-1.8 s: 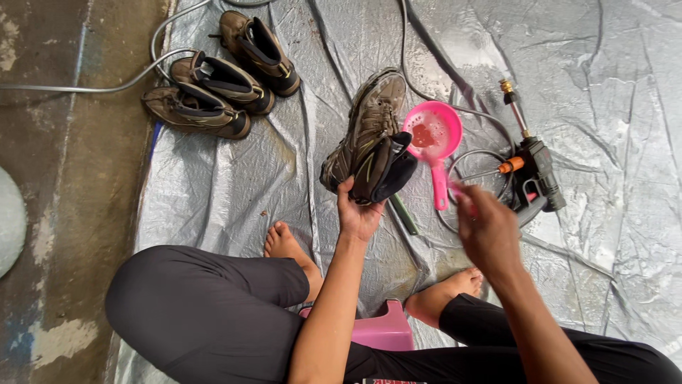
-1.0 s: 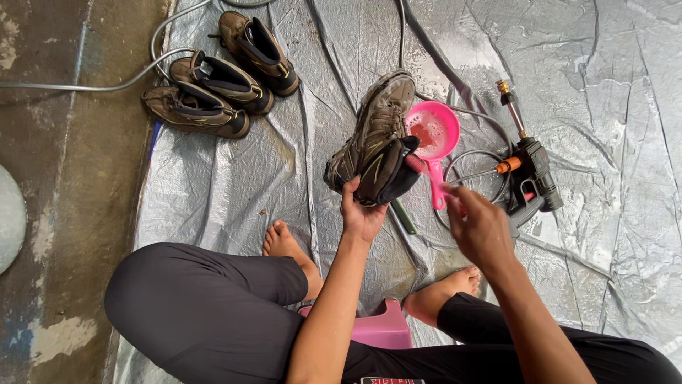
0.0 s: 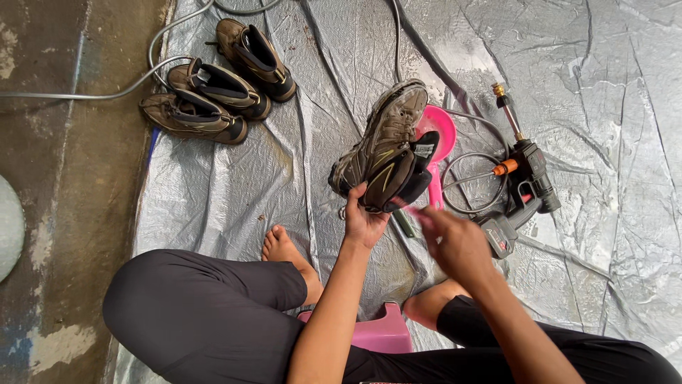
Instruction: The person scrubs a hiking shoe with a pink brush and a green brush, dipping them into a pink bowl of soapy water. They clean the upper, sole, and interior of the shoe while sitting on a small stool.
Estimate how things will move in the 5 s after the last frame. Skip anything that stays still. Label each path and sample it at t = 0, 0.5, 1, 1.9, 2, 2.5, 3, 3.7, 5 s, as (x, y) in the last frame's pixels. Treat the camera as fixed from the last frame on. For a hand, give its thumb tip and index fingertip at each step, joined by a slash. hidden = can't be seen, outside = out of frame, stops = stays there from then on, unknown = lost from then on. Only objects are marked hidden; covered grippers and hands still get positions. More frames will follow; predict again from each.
brown hiking shoe: (386, 147) (390, 151) (391, 154) (350, 158) (351, 159) (375, 156) (377, 153) (367, 148) (384, 149)
pink toothbrush: (413, 212) (438, 190) (432, 194) (426, 168) (401, 187) (387, 218) (414, 199) (401, 212) (433, 186)
left hand: (366, 183)/(374, 178) (370, 183)/(379, 177) (365, 183)/(378, 180) (330, 187)/(342, 181) (332, 187)/(345, 181) (348, 191)/(362, 186) (354, 190)/(367, 183) (347, 185)/(359, 179) (365, 183)/(374, 177)
right hand: (420, 221)/(417, 218) (440, 203)/(440, 196) (433, 205)/(429, 197) (428, 181)/(426, 171) (413, 202)/(407, 191) (387, 218)/(383, 216) (427, 215)/(423, 207) (418, 232)/(416, 224) (443, 204)/(436, 193)

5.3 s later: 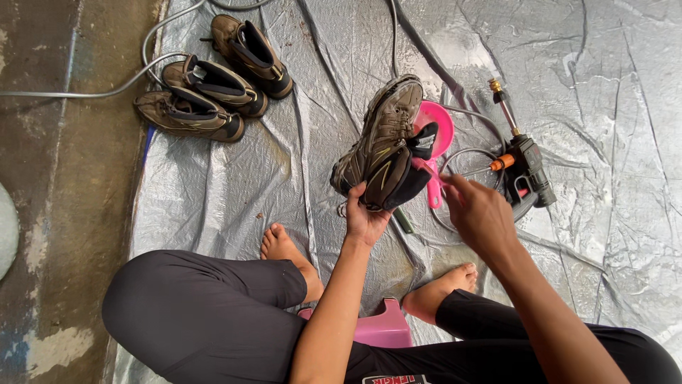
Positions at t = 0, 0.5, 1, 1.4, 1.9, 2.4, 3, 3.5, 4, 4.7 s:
brown hiking shoe: (384, 145) (388, 143) (395, 153) (396, 153) (390, 145) (385, 145) (384, 147) (377, 143) (364, 141) (343, 167)
pink toothbrush: (436, 176) (437, 180) (410, 210) (404, 209) (418, 172) (420, 174) (385, 199) (417, 185) (416, 191) (438, 149)
left hand: (365, 181)/(374, 176) (363, 181)/(376, 176) (351, 175)/(375, 172) (356, 181)/(376, 178) (357, 178)/(375, 174) (353, 176)/(375, 171) (348, 183)/(368, 175) (349, 184)/(368, 176) (345, 181)/(358, 173) (316, 192)/(343, 188)
right hand: (444, 190)/(441, 184) (445, 192)/(439, 184) (429, 220)/(418, 218) (414, 219)/(409, 211) (418, 177)/(416, 178) (423, 178)/(416, 178) (397, 206)/(391, 209) (432, 199)/(426, 196) (434, 207)/(428, 206) (442, 156)/(440, 153)

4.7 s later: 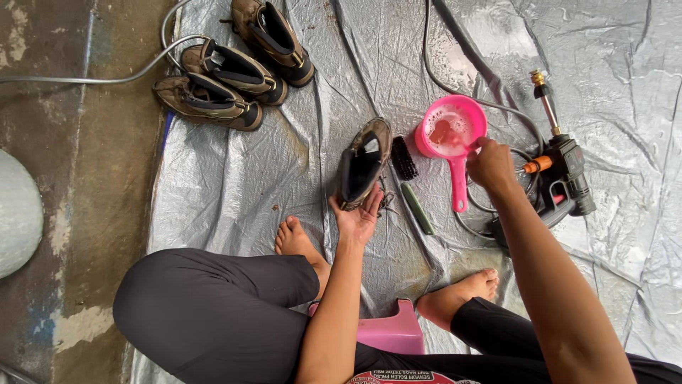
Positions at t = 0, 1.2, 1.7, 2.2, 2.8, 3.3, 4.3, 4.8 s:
brown hiking shoe: (362, 163) (361, 174) (358, 182) (362, 174) (362, 169) (362, 169) (339, 183) (356, 186)
pink toothbrush: (467, 147) (390, 215) (398, 225) (421, 208) (402, 223) (434, 191) (437, 165) (394, 224)
left hand: (333, 188)/(361, 185) (376, 205)/(375, 205) (356, 180)/(371, 187) (374, 183)/(381, 185) (365, 176)/(380, 176) (365, 173)/(381, 171) (353, 190)/(364, 184) (372, 196)/(377, 199)
right hand: (471, 155)/(468, 152) (399, 226)/(394, 220) (406, 238)/(402, 233) (427, 223)/(423, 214) (416, 238)/(410, 230) (443, 204)/(438, 197) (443, 182)/(442, 172) (409, 225)/(406, 223)

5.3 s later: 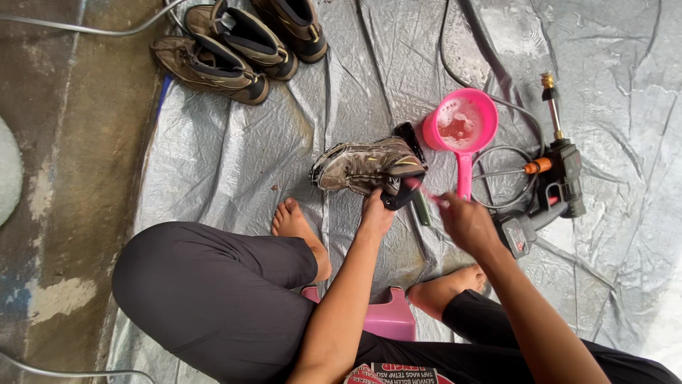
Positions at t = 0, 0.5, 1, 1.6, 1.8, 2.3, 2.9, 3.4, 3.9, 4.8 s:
pink toothbrush: (428, 194) (425, 196) (402, 211) (403, 175) (383, 190) (384, 196) (385, 203) (416, 188) (406, 184) (427, 176)
left hand: (384, 185)/(387, 183) (390, 182)/(395, 182) (377, 188)/(380, 186) (342, 171)/(382, 166) (349, 175)/(372, 180) (358, 189)/(371, 186) (356, 186)/(370, 189) (350, 174)/(364, 173) (354, 169)/(370, 171) (356, 175)/(375, 174)
right hand: (441, 210)/(438, 202) (432, 209)/(427, 204) (410, 221)/(406, 217) (411, 186)/(410, 182) (395, 196)/(390, 193) (411, 192)/(410, 190) (394, 209)/(389, 205) (427, 201)/(423, 196) (421, 199)/(419, 197) (438, 194)/(437, 188)

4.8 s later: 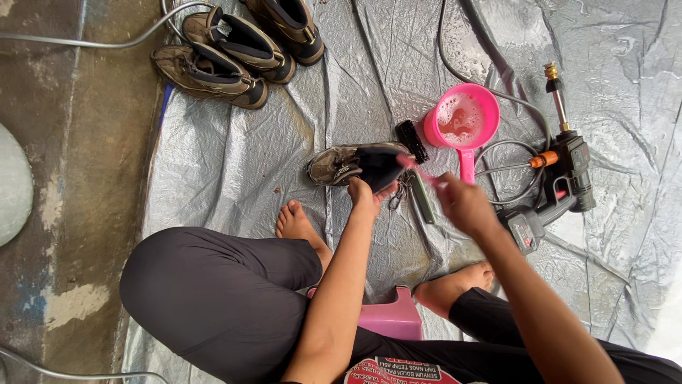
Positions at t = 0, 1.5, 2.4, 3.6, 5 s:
pink toothbrush: (422, 174) (399, 188) (402, 159) (419, 179) (401, 200)
left hand: (354, 175)/(374, 173) (364, 127)/(380, 147) (392, 135)/(378, 153) (382, 133)/(377, 152) (383, 134)/(374, 155)
right hand: (435, 192)/(433, 186) (418, 199)/(411, 199) (414, 175)/(411, 164) (433, 192)/(432, 187) (417, 215)/(416, 215)

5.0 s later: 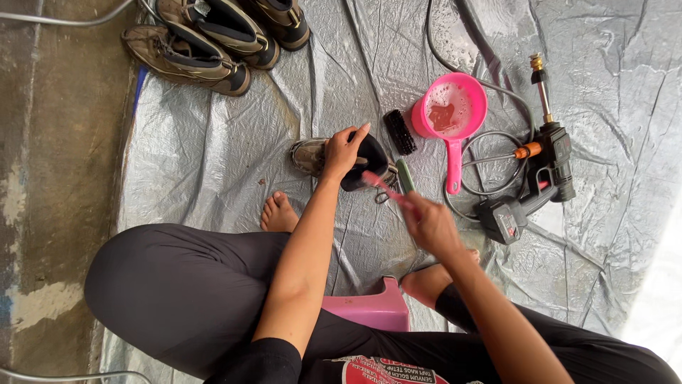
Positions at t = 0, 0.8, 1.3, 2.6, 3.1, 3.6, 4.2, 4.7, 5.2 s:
brown hiking shoe: (341, 161) (348, 157) (353, 156) (375, 138) (376, 145) (370, 144) (361, 141) (358, 137) (348, 137)
pink toothbrush: (389, 191) (543, 142) (496, 171) stops
green scrub brush: (405, 178) (405, 178) (405, 178) (428, 137) (406, 130) (412, 124) (370, 159) (381, 160) (370, 171)
left hand: (370, 123)/(361, 145) (383, 144)/(367, 156) (398, 166)/(387, 162) (362, 134)/(366, 137) (363, 141)/(368, 143) (352, 140)/(361, 148) (338, 139)/(350, 144) (339, 135)/(347, 137) (331, 123)/(337, 127)
right hand: (405, 206)/(403, 207) (513, 165)/(517, 160) (425, 196)/(437, 188) (428, 154)/(434, 148) (423, 137)/(424, 150) (429, 131)/(423, 156) (388, 158)/(385, 170) (395, 167)/(382, 188) (381, 179)/(369, 199)

